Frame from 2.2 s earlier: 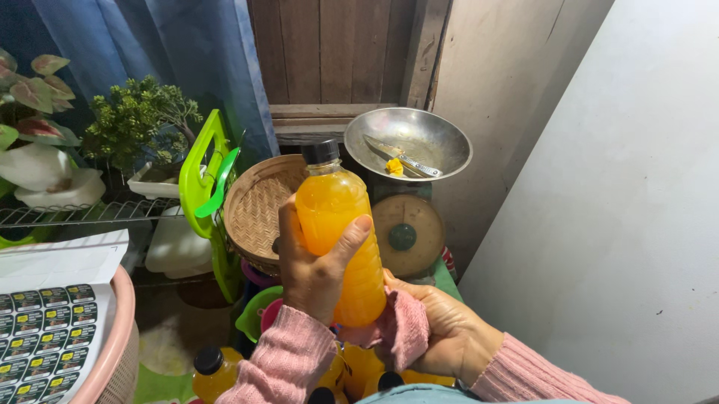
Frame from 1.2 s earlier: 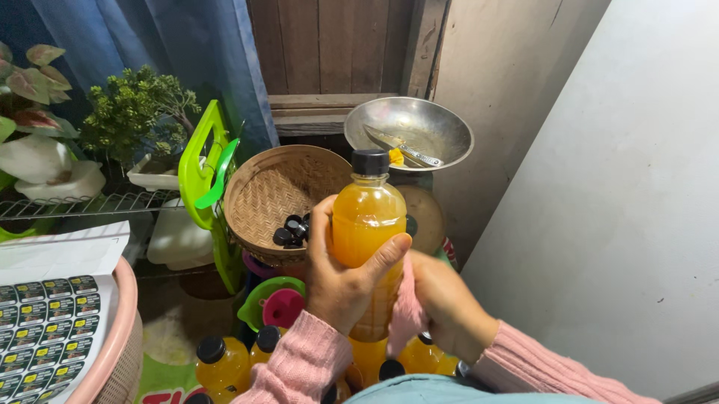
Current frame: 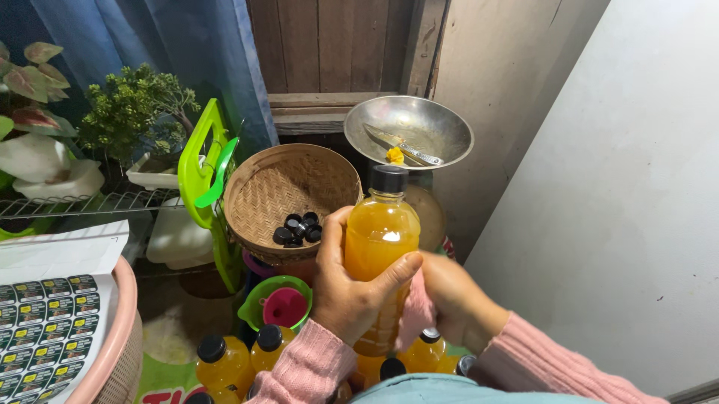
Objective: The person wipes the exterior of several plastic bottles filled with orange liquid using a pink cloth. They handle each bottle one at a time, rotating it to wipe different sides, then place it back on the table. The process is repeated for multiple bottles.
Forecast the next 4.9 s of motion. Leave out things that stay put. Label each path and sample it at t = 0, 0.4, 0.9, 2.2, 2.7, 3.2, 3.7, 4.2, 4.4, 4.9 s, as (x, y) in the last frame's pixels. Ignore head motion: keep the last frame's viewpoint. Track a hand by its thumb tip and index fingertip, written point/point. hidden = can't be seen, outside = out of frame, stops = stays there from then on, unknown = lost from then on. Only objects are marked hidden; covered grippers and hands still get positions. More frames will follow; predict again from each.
plastic bottle of orange liquid: (381, 252) (380, 241) (375, 251) (384, 275) (386, 281) stops
pink cloth: (416, 309) (413, 331) (417, 326) (375, 210) (401, 211) (400, 209) (376, 220) (404, 215) (375, 214) (408, 222)
left hand: (416, 258)/(371, 212) (417, 249)/(364, 198) (412, 261)/(362, 209) (428, 290)/(383, 237) (430, 291)/(397, 239) (434, 290)/(395, 233) (431, 297)/(385, 232) (431, 293)/(392, 237) stops
right hand: (398, 250)/(372, 260) (386, 274)/(356, 292) (404, 267)/(383, 277) (389, 234)/(386, 204) (389, 221)/(391, 200) (392, 222)/(393, 193) (397, 241)/(388, 211) (393, 225)/(393, 207) (392, 239)/(386, 206) (395, 224)/(383, 214)

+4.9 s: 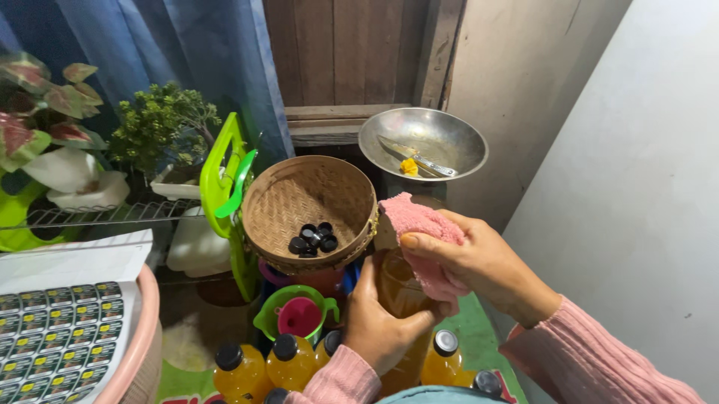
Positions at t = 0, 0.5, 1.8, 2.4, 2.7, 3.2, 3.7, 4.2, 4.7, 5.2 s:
plastic bottle of orange liquid: (404, 294) (398, 285) (429, 250) (465, 294) (450, 307) (443, 316) hidden hidden hidden (443, 312)
pink cloth: (425, 236) (425, 226) (445, 184) (473, 243) (459, 264) (450, 278) (406, 281) (410, 288) (410, 284) (464, 264)
left hand: (446, 306)/(408, 250) (430, 298)/(396, 247) (468, 280)/(416, 198) (399, 287)/(380, 257) (409, 309)/(392, 281) (423, 322)/(407, 293) (421, 327)/(408, 296) (417, 333)/(400, 309) (414, 333)/(399, 310) (440, 290)/(418, 265)
right hand: (412, 237)/(400, 226) (416, 230)/(407, 221) (423, 208)/(427, 182) (458, 260)/(476, 243) (446, 283)/(464, 271) (439, 300)/(460, 290) (412, 300)/(410, 287) (417, 306)/(408, 290) (419, 306)/(413, 294) (477, 227)/(450, 228)

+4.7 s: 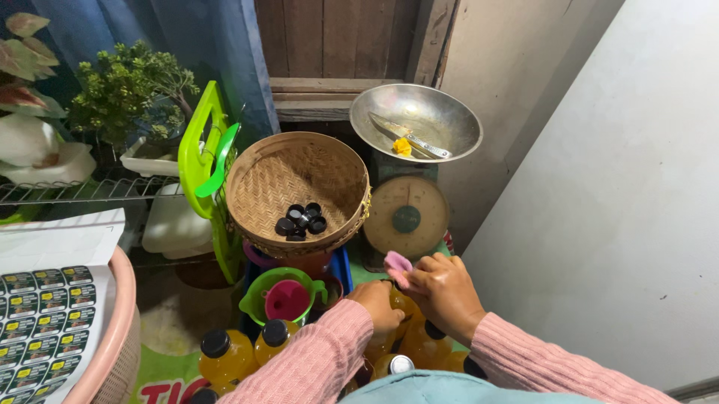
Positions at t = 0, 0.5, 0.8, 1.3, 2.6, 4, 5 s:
pink cloth: (399, 267) (455, 247) (462, 274) (492, 348) (398, 376) outside (230, 401)
left hand: (402, 316)/(387, 292) (431, 273)/(407, 247) (431, 281)/(424, 285) (473, 323)/(471, 329) outside/(318, 389) outside/(216, 387) (239, 400)/(249, 386)
right hand: (408, 289)/(401, 277) (470, 209)/(442, 210) (490, 234)/(459, 225) (508, 269)/(475, 283) (381, 386)/(387, 327) outside outside/(220, 398)

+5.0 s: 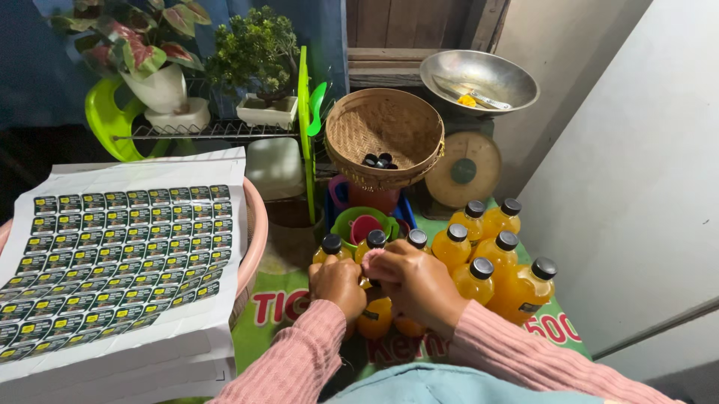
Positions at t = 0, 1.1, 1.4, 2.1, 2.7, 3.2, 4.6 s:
pink cloth: (374, 264) (410, 280) (413, 276) (472, 259) (471, 266) (427, 225) (369, 226)
left hand: (357, 288)/(363, 280) (385, 298)/(369, 278) (385, 299)/(370, 277) (383, 298)/(367, 279) (383, 299)/(367, 278) (333, 259)/(314, 232) (378, 262)/(357, 253)
right hand: (380, 281)/(367, 261) (421, 299)/(405, 279) (424, 302)/(404, 288) (476, 278)/(468, 256) (477, 290)/(463, 266) (432, 249)/(421, 221) (391, 248)/(369, 244)

